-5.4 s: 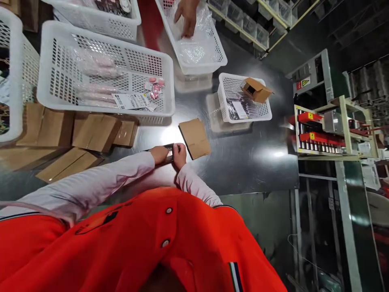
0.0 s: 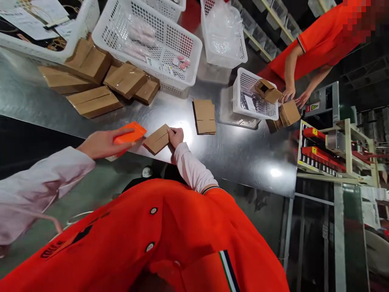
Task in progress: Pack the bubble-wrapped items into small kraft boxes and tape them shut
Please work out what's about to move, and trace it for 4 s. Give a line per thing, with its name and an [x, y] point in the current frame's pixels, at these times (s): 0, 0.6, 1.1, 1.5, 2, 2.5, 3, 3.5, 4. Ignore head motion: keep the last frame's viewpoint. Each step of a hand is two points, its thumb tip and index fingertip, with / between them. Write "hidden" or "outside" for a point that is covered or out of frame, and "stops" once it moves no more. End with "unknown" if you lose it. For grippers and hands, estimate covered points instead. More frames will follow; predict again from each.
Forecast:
small kraft box: [158, 140] [158, 137] [161, 137] [152, 147] [172, 131] [164, 134] [151, 151] [168, 139] [154, 148]
orange tape dispenser: [122, 139] [139, 152] [137, 156] [124, 172] [142, 147] [145, 139] [120, 173] [146, 147] [113, 170]
left hand: [133, 141]/[125, 129] [145, 156]/[140, 143] [140, 165]/[137, 150] [125, 181]/[126, 169] [146, 156]/[147, 141] [151, 146]/[150, 137] [121, 180]/[124, 167] [150, 155]/[154, 142] [119, 178]/[125, 162]
right hand: [168, 129]/[167, 129] [165, 130]/[165, 125] [152, 138]/[165, 125] [142, 146]/[156, 131] [165, 134]/[168, 131] [159, 141]/[150, 128] [155, 151]/[143, 137] [168, 152]/[167, 126] [162, 151]/[150, 138]

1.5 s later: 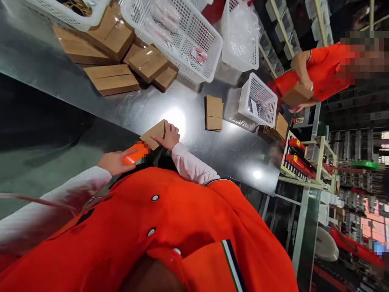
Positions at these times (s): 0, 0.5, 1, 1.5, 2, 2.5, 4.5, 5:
small kraft box: [154, 135] [177, 122] [168, 124] [153, 139] [172, 129] [157, 136] [25, 33] [25, 33]
orange tape dispenser: [132, 156] [160, 134] [163, 127] [130, 156] [164, 135] [127, 153] [130, 137] [143, 97]
left hand: [132, 165]/[131, 154] [161, 143]/[161, 129] [167, 134]/[163, 125] [129, 164]/[130, 151] [165, 143]/[167, 131] [131, 161]/[135, 146] [141, 144]/[147, 131] [182, 115]/[179, 103]
right hand: [153, 133]/[167, 120] [176, 125]/[178, 122] [169, 131]/[161, 117] [165, 140]/[154, 124] [176, 142]/[178, 117] [172, 141]/[161, 126] unknown

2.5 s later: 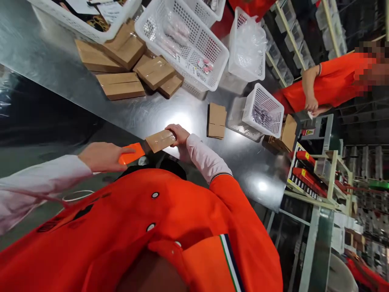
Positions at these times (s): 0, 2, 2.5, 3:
small kraft box: [160, 140] [55, 45] stops
orange tape dispenser: [126, 155] [131, 140] [148, 102] [148, 102]
small kraft box: hidden hidden [219, 115] [197, 131]
left hand: [129, 164]/[135, 149] [141, 148]/[149, 135] [184, 121]/[182, 110] [192, 124]/[184, 109]

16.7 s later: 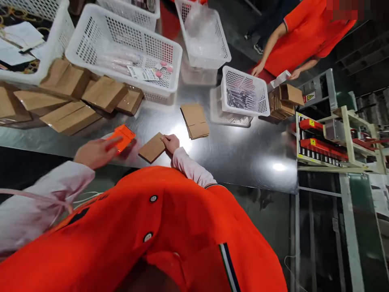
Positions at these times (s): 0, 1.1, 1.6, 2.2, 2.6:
orange tape dispenser: hidden [134, 171] [122, 191] [147, 158] [114, 192]
small kraft box: [152, 148] [149, 151] [137, 167] [161, 148] hidden
right hand: [160, 138]/[160, 140] [146, 153]/[153, 137] [133, 166]/[141, 149] [168, 158]/[153, 140] unknown

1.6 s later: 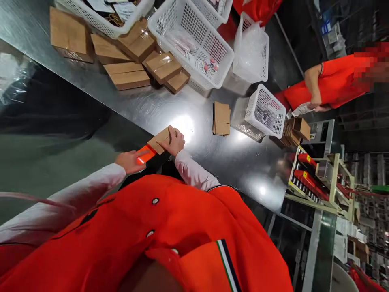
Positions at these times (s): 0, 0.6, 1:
orange tape dispenser: [141, 157] [179, 135] [139, 154]
small kraft box: [161, 140] [187, 132] hidden
left hand: [142, 164]/[143, 152] [182, 142]/[182, 133] [144, 160]/[148, 148]
right hand: [159, 138]/[169, 126] [189, 142]/[183, 122] unknown

